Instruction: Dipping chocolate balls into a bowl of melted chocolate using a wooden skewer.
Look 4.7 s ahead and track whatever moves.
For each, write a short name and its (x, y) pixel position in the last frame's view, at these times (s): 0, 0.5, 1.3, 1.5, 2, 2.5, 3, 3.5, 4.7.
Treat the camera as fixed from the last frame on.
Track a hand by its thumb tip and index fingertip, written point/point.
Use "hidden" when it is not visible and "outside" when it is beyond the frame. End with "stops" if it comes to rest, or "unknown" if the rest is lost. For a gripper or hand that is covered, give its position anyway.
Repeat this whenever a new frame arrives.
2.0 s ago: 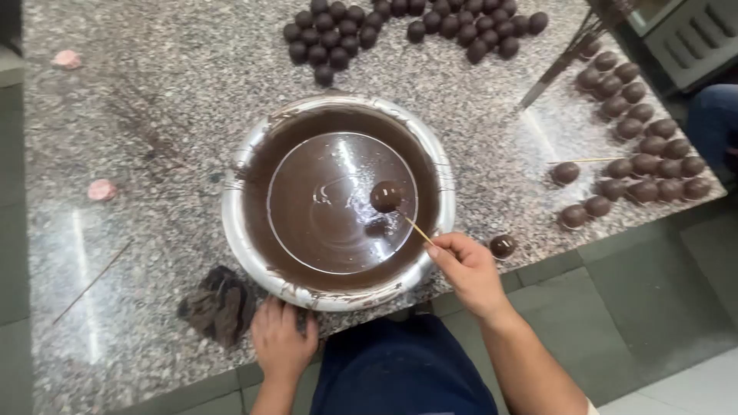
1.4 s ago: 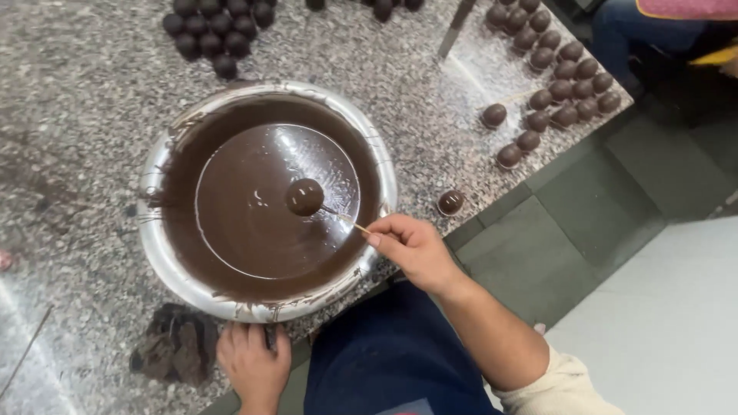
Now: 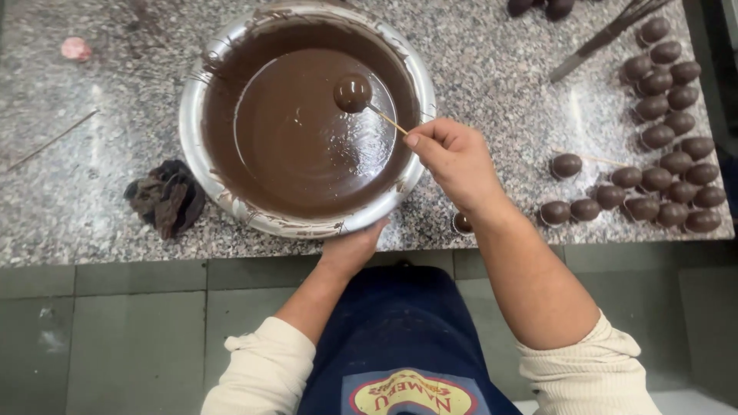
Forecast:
wooden dipping skewer: (390, 121) (401, 110) (433, 108) (436, 104) (421, 112) (404, 116) (397, 127) (396, 121) (395, 117)
chocolate ball: (352, 92) (362, 92) (398, 98) (399, 89) (382, 86) (361, 91) (354, 103) (350, 93) (347, 89)
small paper candy cup: hidden (424, 246) (500, 215) stops
left hand: (383, 224)/(390, 205) (410, 268)/(419, 253) (526, 269)/(522, 250) (474, 298)/(464, 287) (383, 290)/(376, 290) (328, 302)/(322, 300) (291, 340)/(283, 344) (317, 336)/(315, 337) (315, 340)/(313, 341)
right hand: (412, 140)/(407, 142) (430, 124)/(426, 130) (457, 116)/(457, 125) (462, 114)/(459, 122) (447, 130)/(443, 131) (433, 135)/(426, 137) (430, 147)/(420, 149) (425, 142)/(421, 141) (426, 133)/(420, 138)

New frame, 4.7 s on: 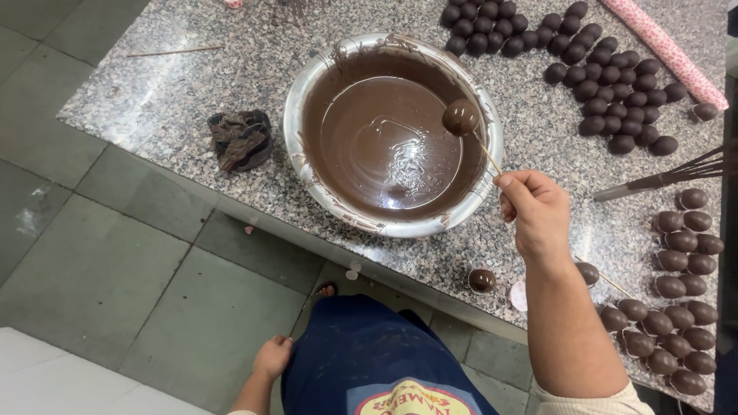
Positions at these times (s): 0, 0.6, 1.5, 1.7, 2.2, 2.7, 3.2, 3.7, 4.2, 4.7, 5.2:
wooden dipping skewer: (488, 154) (481, 161) (501, 171) (479, 177) (489, 176) (507, 189) (499, 198) (574, 258) (579, 347) (540, 342) (527, 342)
chocolate ball: (461, 118) (456, 127) (478, 127) (460, 142) (472, 139) (489, 149) (485, 163) (560, 213) (565, 300) (532, 306) (521, 306)
left hand: (290, 338)/(286, 339) (291, 336)/(288, 337) (290, 337)/(286, 338) (291, 337)/(288, 337) (292, 338)/(289, 339) (300, 330)/(297, 330) (310, 324)/(305, 325) (312, 330)/(307, 332) (333, 313)/(329, 310) (331, 314)/(326, 314) (347, 313)/(341, 312)
right hand: (507, 178)/(499, 180) (497, 185)/(494, 188) (516, 197)/(507, 199) (492, 200)/(486, 201) (507, 202)/(496, 205) (522, 217)/(511, 217) (514, 222)/(504, 225) (589, 287)/(576, 286) (594, 373)/(582, 369) (549, 366)/(540, 365) (533, 367)/(526, 363)

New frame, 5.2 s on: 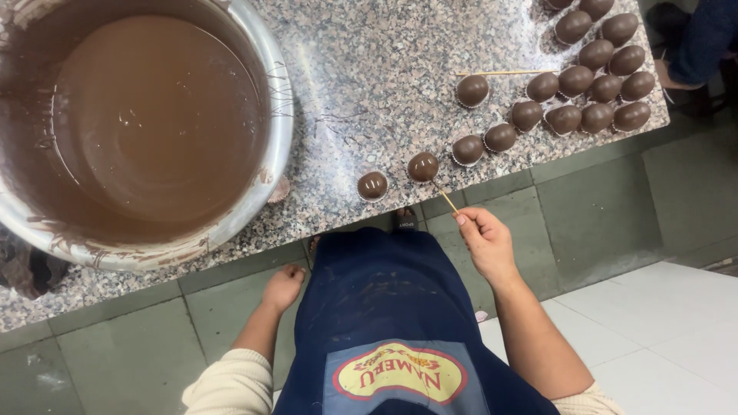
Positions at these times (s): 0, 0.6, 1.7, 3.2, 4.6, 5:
wooden dipping skewer: (446, 198) (442, 201) (448, 208) (450, 213) (448, 218) (452, 223)
left hand: (302, 270)/(300, 270) (340, 255)/(337, 251) (425, 223)/(423, 191) (417, 214)/(420, 188) stops
right hand: (461, 218)/(455, 216) (455, 222)/(452, 218) (468, 233)/(460, 236) (469, 241)/(463, 241) (463, 252)/(464, 253) (471, 262)/(472, 264)

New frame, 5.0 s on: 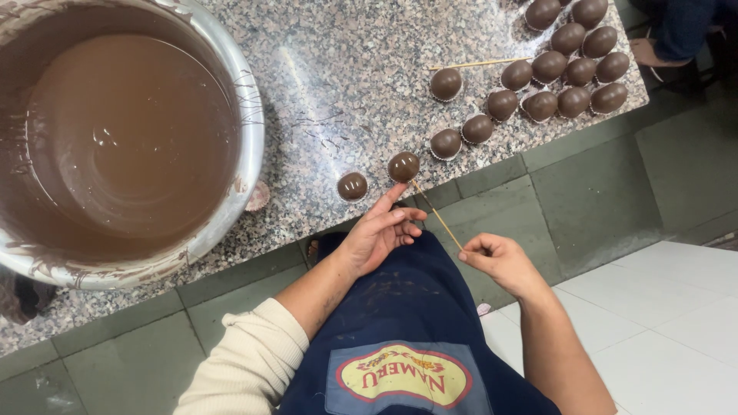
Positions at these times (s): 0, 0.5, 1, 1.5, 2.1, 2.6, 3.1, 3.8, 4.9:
wooden dipping skewer: (439, 218) (479, 223) (495, 240) (512, 229) (538, 284) (538, 245) (537, 175) outside outside
steel bowl of melted chocolate: (97, 130) (97, 130) (97, 130) (97, 130) (97, 130) (97, 130) (97, 130) (85, 157) (129, 163)
left hand: (399, 212)/(403, 184) (403, 212)/(407, 182) (416, 214)/(415, 186) (414, 248)/(420, 239) (268, 327)/(265, 328) (217, 312)/(218, 299) (198, 273)/(191, 261) (128, 253)/(70, 256) (128, 266)/(94, 265)
right hand: (462, 255)/(464, 257) (497, 260)/(498, 261) (497, 259)/(500, 264) (517, 247)/(515, 251) (538, 283)/(542, 287) unknown

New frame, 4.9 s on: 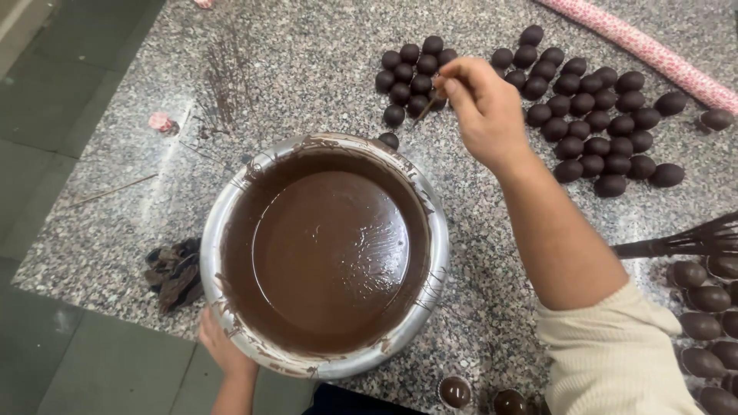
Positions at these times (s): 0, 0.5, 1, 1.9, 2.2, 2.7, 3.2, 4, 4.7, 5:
wooden dipping skewer: (428, 107) (505, 168) (518, 290) (536, 168) (512, 178) (531, 181) (426, 104) (421, 111) (449, 116) (350, 188)
steel bowl of melted chocolate: (324, 255) (327, 254) (320, 263) (319, 262) (333, 250) (332, 243) (332, 255) (334, 259) (318, 270) (326, 245)
chocolate ball: (387, 142) (387, 142) (387, 142) (387, 142) (387, 142) (387, 142) (387, 142) (414, 139) (421, 146) (346, 206)
left hand: (251, 316)/(231, 298) (260, 315)/(218, 298) (240, 308)/(257, 301) (219, 339)/(228, 319) (233, 343)/(242, 322) (207, 306)/(230, 301) (269, 315)/(257, 296) (266, 319)/(259, 303) (196, 308)/(236, 286) (223, 286)/(258, 274)
right hand: (449, 81)/(444, 74) (564, 151)/(560, 147) (591, 354)/(592, 340) (586, 165)/(588, 152) (574, 169)/(579, 162) (585, 173)/(591, 169) (439, 78)/(439, 70) (427, 90)/(428, 83) (482, 86)/(476, 81) (368, 163)/(362, 156)

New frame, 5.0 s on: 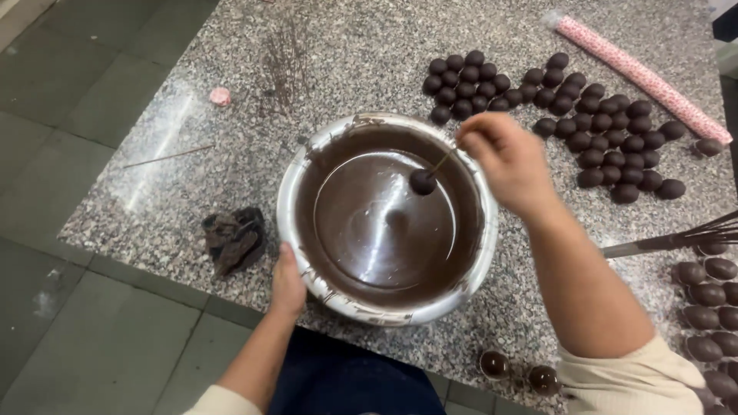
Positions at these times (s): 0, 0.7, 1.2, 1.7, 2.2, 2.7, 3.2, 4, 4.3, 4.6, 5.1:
wooden dipping skewer: (446, 158) (429, 216) (440, 203) (459, 209) (474, 221) (468, 218) (469, 216) (475, 219) (479, 219) (487, 218) (496, 220)
chocolate ball: (422, 181) (426, 207) (473, 164) (501, 158) (517, 166) (510, 164) (509, 164) (526, 167) (532, 165) (542, 164) (557, 164)
left hand: (283, 248)/(308, 245) (177, 228)/(188, 213) (171, 206)/(158, 192) stops
right hand: (468, 138)/(463, 133) (439, 220)/(447, 221) (438, 232)/(448, 229) (455, 242)/(461, 242) (470, 257)/(471, 251) (466, 252)/(463, 249) (462, 250)/(471, 248) (471, 254)/(470, 250) (476, 254)/(471, 250) (477, 253)/(479, 250) (482, 256)/(492, 252)

